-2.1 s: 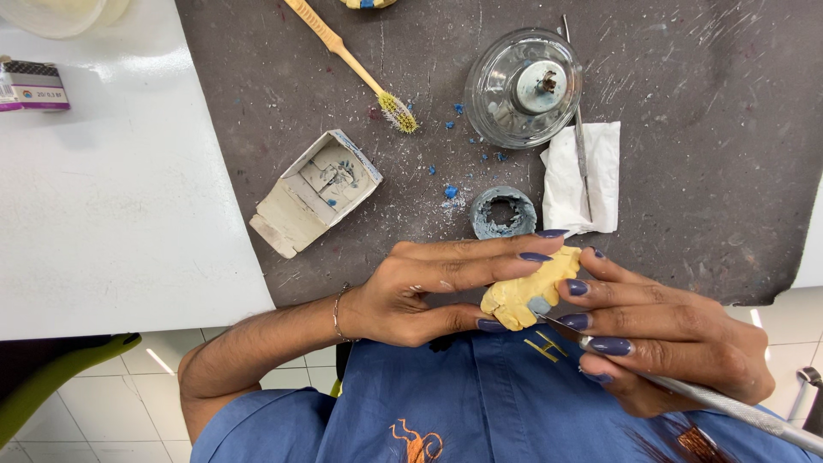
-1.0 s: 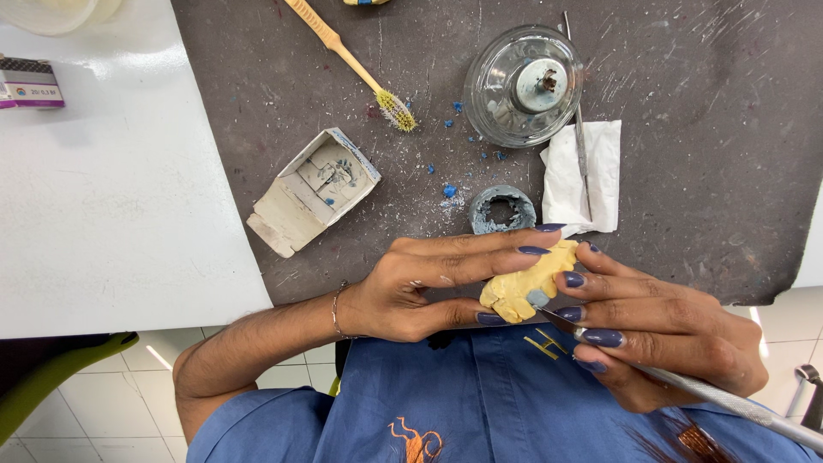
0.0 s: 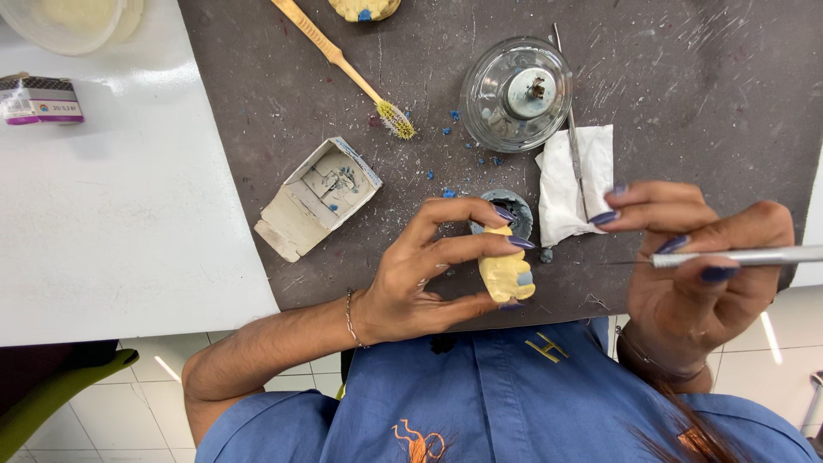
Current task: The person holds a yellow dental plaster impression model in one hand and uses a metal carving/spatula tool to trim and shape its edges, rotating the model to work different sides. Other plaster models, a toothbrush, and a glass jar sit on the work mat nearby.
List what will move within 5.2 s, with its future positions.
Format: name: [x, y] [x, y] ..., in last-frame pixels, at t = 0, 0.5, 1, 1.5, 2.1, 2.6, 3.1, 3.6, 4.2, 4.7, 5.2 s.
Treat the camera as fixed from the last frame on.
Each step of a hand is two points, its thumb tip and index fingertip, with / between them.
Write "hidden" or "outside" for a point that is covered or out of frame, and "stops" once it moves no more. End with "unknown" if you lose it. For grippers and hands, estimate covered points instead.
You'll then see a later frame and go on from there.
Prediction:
yellow dental plaster model with grey-blue wax tooth: [505, 266] [475, 243] [487, 250] [504, 234] [506, 237] [516, 249] [486, 263] [485, 256] [486, 252] [488, 257] [497, 259]
metal carving knife with round handle: [720, 258] [679, 244] [599, 267] [621, 265] [630, 266] [627, 272] [576, 329] [660, 301] [678, 292] [614, 346] [690, 337]
left hand: [502, 299]/[506, 248] [498, 272]/[484, 211] [499, 275]/[488, 223] [493, 269]/[491, 197] [485, 264]/[486, 248] [499, 285]/[494, 256] [442, 271]/[495, 203] [438, 238]/[515, 203] [445, 221]/[518, 185] [443, 243]/[531, 193] [467, 261]/[528, 207]
right hand: [724, 260]/[694, 240] [641, 242]/[626, 232] [526, 262]/[549, 239] [539, 267]/[594, 239] [551, 282]/[608, 245] [542, 271]/[607, 248] [502, 309]/[552, 320] [622, 296]/[635, 274] [650, 293]/[640, 261] [569, 354]/[564, 316] [682, 360]/[654, 298]

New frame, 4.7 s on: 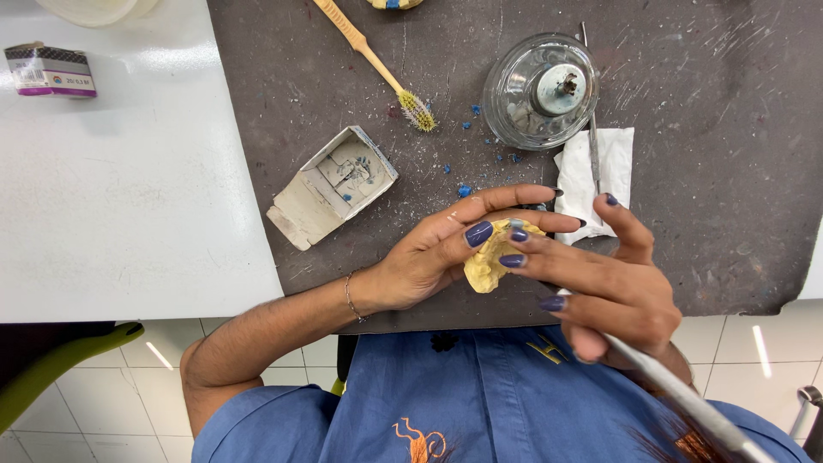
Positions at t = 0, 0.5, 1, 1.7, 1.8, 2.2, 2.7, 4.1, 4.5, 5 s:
yellow dental plaster model with grey-blue wax tooth: [499, 255] [508, 257] [507, 269] [508, 275] [508, 274] stops
metal carving knife with round handle: [624, 349] [701, 344] [675, 319] [676, 344] [675, 341] [675, 328] [672, 314] [671, 316] [670, 309] [667, 317]
left hand: [457, 238]/[543, 193] [480, 257]/[540, 207] [508, 318]/[517, 229] [507, 328]/[521, 243] [506, 327]/[519, 241] [505, 327]/[518, 242] [504, 325]/[516, 241] stops
right hand: [580, 355]/[573, 317] [693, 366]/[665, 303] [606, 309]/[629, 288] [593, 332]/[624, 309] [589, 330]/[621, 310] [592, 319]/[608, 305] [596, 308]/[611, 291] [587, 309]/[601, 296] [589, 303]/[605, 290] [579, 314]/[595, 294]

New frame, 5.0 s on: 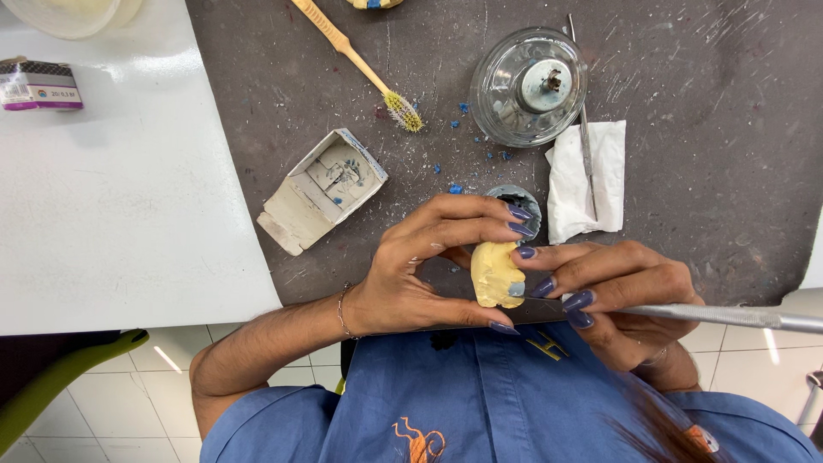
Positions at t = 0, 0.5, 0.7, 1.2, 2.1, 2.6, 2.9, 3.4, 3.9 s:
yellow dental plaster model with grey-blue wax tooth: [498, 271] [498, 270] [495, 267] [480, 260] [501, 280] stops
metal carving knife with round handle: [666, 311] [676, 279] [688, 293] [678, 321] [677, 347] [670, 359] [671, 355] [671, 332] [664, 359]
left hand: [502, 322]/[506, 237] [504, 321]/[514, 236] [501, 313]/[511, 237] [477, 286]/[497, 234] [487, 315]/[502, 243] [486, 320]/[506, 251] unknown
right hand: [577, 310]/[593, 290] [616, 272]/[621, 251] [636, 284]/[638, 262] [625, 323]/[638, 286] [588, 332]/[632, 320] [574, 333]/[598, 333] [584, 339]/[608, 333] [587, 323]/[624, 307] [568, 343]/[619, 323]

